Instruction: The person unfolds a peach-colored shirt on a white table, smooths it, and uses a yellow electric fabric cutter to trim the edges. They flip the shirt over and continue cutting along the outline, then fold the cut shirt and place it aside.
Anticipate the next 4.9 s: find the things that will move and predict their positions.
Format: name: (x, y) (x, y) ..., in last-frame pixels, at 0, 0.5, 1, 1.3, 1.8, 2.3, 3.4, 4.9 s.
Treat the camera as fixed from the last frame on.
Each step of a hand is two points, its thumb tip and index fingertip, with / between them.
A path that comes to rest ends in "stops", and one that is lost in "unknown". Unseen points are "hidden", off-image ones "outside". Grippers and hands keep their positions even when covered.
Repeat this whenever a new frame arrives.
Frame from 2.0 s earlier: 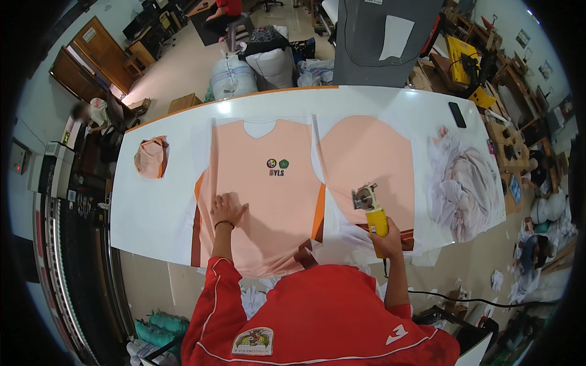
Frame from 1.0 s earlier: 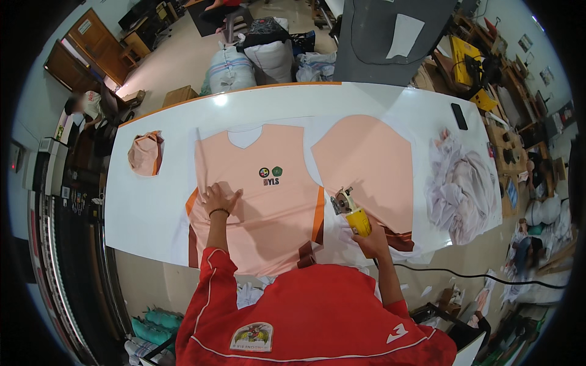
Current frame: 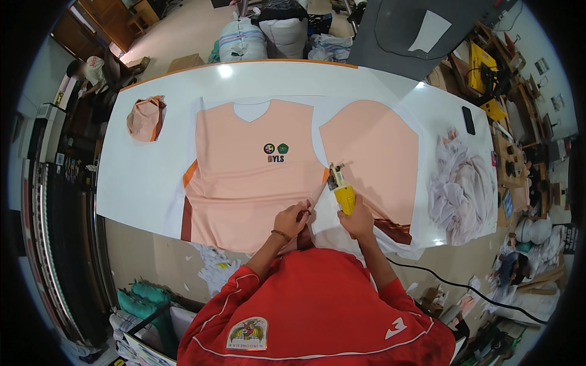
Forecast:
yellow electric fabric cutter: (343, 195) (350, 182) (351, 177) (346, 175) (340, 171) (334, 163) (332, 124) (421, 184)
peach shirt front panel with logos: (255, 176) (256, 176) (256, 175) (256, 176) (256, 174) (256, 174) (256, 174) (264, 167)
peach sleeve panel with brown cuff: (373, 163) (373, 163) (373, 163) (373, 163) (373, 163) (373, 163) (373, 163) (400, 169)
left hand: (307, 214)/(305, 207) (308, 216)/(307, 209) (308, 216)/(307, 210) (310, 217)/(307, 213) (248, 201)/(244, 199) (205, 212)/(200, 213) (210, 213)/(203, 214) (333, 155)/(313, 135)
right hand: (342, 212)/(354, 199) (354, 198)/(362, 182) (357, 193)/(360, 175) (351, 191)/(356, 174) (343, 188)/(351, 170) (331, 180)/(345, 166) (323, 133)/(341, 126) (413, 193)/(418, 185)

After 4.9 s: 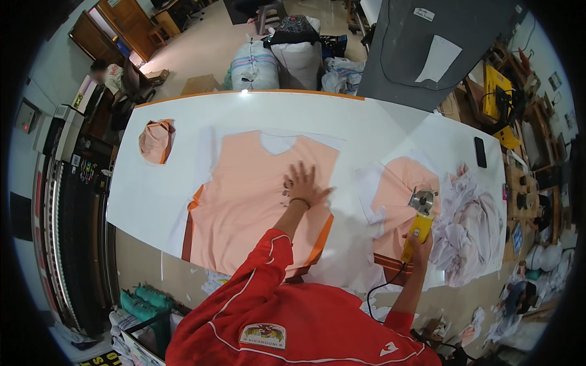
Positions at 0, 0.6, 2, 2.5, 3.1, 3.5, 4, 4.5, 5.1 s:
yellow electric fabric cutter: (420, 225) (391, 241) (364, 277) (356, 285) (358, 267) (357, 241) (359, 212) (368, 216) (364, 208)
peach shirt front panel with logos: (263, 199) (285, 217) (257, 213) stops
peach sleeve panel with brown cuff: (400, 209) (396, 222) stops
left hand: (332, 191)/(315, 169) (237, 203)/(211, 200) (225, 257)/(199, 234) (263, 258)/(245, 240) stops
right hand: (411, 235)/(418, 225) (382, 255)/(390, 243) (356, 293)/(373, 282) (348, 298)/(366, 286) (350, 282)/(366, 271) (351, 258)/(366, 246) (358, 231)/(370, 214) (375, 234)/(377, 211) (374, 223)/(371, 201)

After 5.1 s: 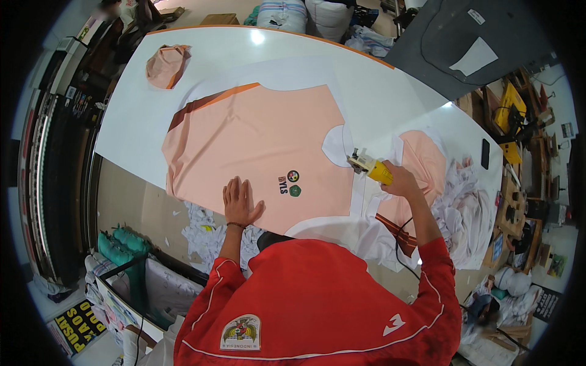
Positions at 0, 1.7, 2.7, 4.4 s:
yellow electric fabric cutter: (375, 170) (355, 163) (343, 153) (333, 202)
right hand: (383, 187)/(383, 164) (365, 181)/(364, 157) (351, 174)/(354, 148) (323, 216)/(341, 209)

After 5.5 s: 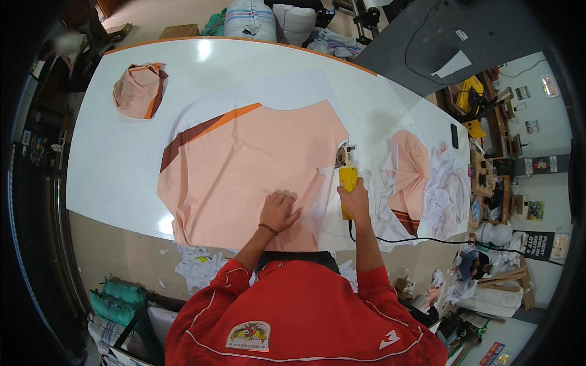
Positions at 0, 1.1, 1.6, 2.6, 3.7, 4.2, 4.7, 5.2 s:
yellow electric fabric cutter: (347, 177) (351, 155) (356, 157) (362, 179) (349, 144) (347, 125) (389, 146) (388, 137)
left hand: (299, 209)/(293, 201) (301, 209)/(296, 201) (301, 208)/(295, 200) (284, 221)/(267, 192) (277, 224)/(261, 198) (289, 209)/(278, 189) (341, 204)/(346, 193) (225, 276)/(213, 272)
right hand: (340, 188)/(355, 182) (342, 158)/(359, 164) (348, 165)/(363, 164) (355, 189)/(368, 178) (346, 160)/(356, 144) (347, 140)/(352, 128) (383, 153)/(382, 151) (383, 142)/(386, 144)

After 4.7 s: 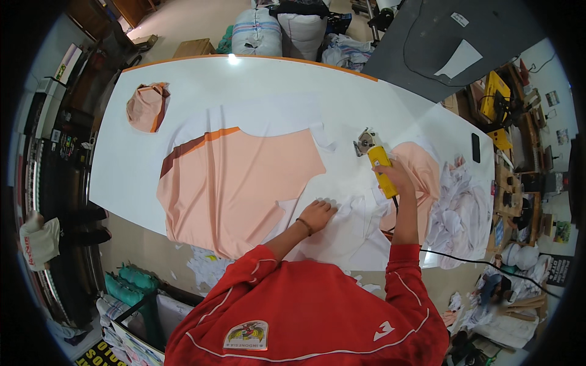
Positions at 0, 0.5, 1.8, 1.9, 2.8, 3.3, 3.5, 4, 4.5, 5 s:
yellow electric fabric cutter: (378, 161) (385, 150) (400, 176) (400, 176) (400, 176) (400, 176) (400, 176) (400, 176) (396, 169) (382, 245)
peach shirt front panel with logos: (233, 188) (233, 188) (269, 216) (279, 184) (271, 133) (255, 145) (253, 149) stops
left hand: (330, 221)/(337, 210) (210, 274)/(202, 270) (147, 202)/(145, 189) (152, 167)/(154, 157) (158, 172)/(164, 167) (193, 204)/(194, 197) (190, 217)/(192, 210) (203, 224)/(202, 227) (216, 236)/(223, 237) (262, 224)/(264, 223)
right hand: (374, 168)/(377, 166) (382, 156)/(388, 157) (437, 183)/(440, 170) (440, 139)/(440, 122) (398, 203)/(397, 184) (347, 230)/(344, 221) (347, 242)/(344, 235) (372, 184)/(389, 172) (375, 160)/(387, 156) (352, 237)/(367, 223)

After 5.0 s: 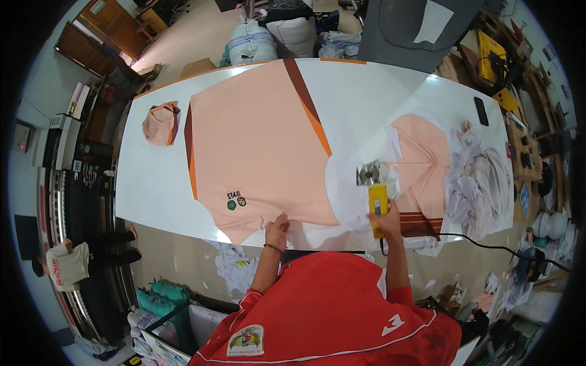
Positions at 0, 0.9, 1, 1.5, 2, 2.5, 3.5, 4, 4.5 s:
yellow electric fabric cutter: (376, 198) (373, 240) (370, 244) (350, 265) (339, 259) (327, 259) (289, 238) (272, 222) (271, 201)
peach shirt front panel with logos: (260, 149) (263, 159) stops
left hand: (279, 215)/(281, 214) (299, 244)/(292, 250) (297, 234)/(292, 236) (292, 224)/(290, 222) (282, 218)/(282, 216) (249, 208)/(250, 206) (211, 205)/(208, 206) (215, 206)/(210, 207) (218, 207)/(212, 208)
right hand: (368, 216)/(381, 201) (370, 252)/(388, 242) (369, 257)/(384, 247) (356, 280)/(373, 266) (359, 270)/(375, 259) (360, 265)/(375, 255) (347, 236)/(363, 230) (340, 220)/(358, 214) (337, 197)/(359, 197)

